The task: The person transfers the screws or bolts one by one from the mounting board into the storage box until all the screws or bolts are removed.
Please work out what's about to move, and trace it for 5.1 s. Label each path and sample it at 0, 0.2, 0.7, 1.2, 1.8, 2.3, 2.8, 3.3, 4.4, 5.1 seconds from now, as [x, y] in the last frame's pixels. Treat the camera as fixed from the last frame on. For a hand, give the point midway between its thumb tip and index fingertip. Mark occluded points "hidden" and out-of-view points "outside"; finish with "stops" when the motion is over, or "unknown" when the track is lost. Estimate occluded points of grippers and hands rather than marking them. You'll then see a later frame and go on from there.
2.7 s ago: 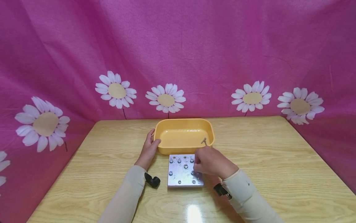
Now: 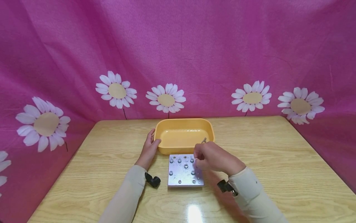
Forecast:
thin metal screw: [196, 159] [196, 157] [198, 145] [201, 144] [200, 141] stops
right hand: [197, 160] [198, 157] [202, 146] [204, 142] [204, 137] [205, 138] [205, 142] [201, 148] [189, 160] [188, 165]

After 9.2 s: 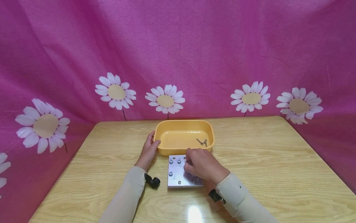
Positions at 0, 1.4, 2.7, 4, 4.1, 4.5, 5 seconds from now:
thick metal bolt: hidden [186, 167] [194, 147] [193, 133] stops
right hand: [190, 162] [190, 159] [198, 145] [200, 142] [201, 141] [204, 141] [206, 148]

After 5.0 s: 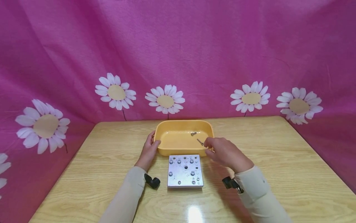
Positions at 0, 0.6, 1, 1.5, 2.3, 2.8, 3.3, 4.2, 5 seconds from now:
right hand: [206, 148] [203, 163] [202, 172] [200, 175] [199, 177] [199, 177] [199, 177] [199, 178] [198, 175]

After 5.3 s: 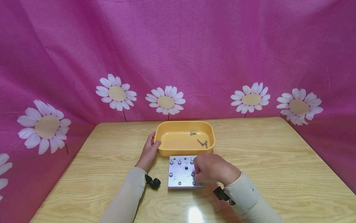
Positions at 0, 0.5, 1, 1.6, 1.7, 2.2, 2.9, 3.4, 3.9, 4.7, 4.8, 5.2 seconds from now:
thin metal screw: hidden hidden hidden hidden hidden [195, 150] [197, 145] [196, 147] [196, 135] stops
right hand: [198, 175] [198, 174] [197, 171] [196, 163] [196, 161] [198, 150] [199, 145] [198, 145] [199, 144] [194, 153] [194, 157] [196, 169]

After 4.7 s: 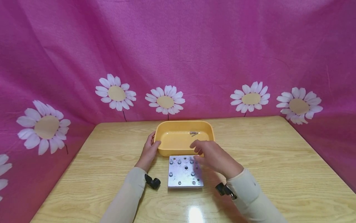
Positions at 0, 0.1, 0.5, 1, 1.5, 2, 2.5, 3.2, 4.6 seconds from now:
right hand: [194, 152] [193, 156] [196, 169] [196, 177] [197, 181] stops

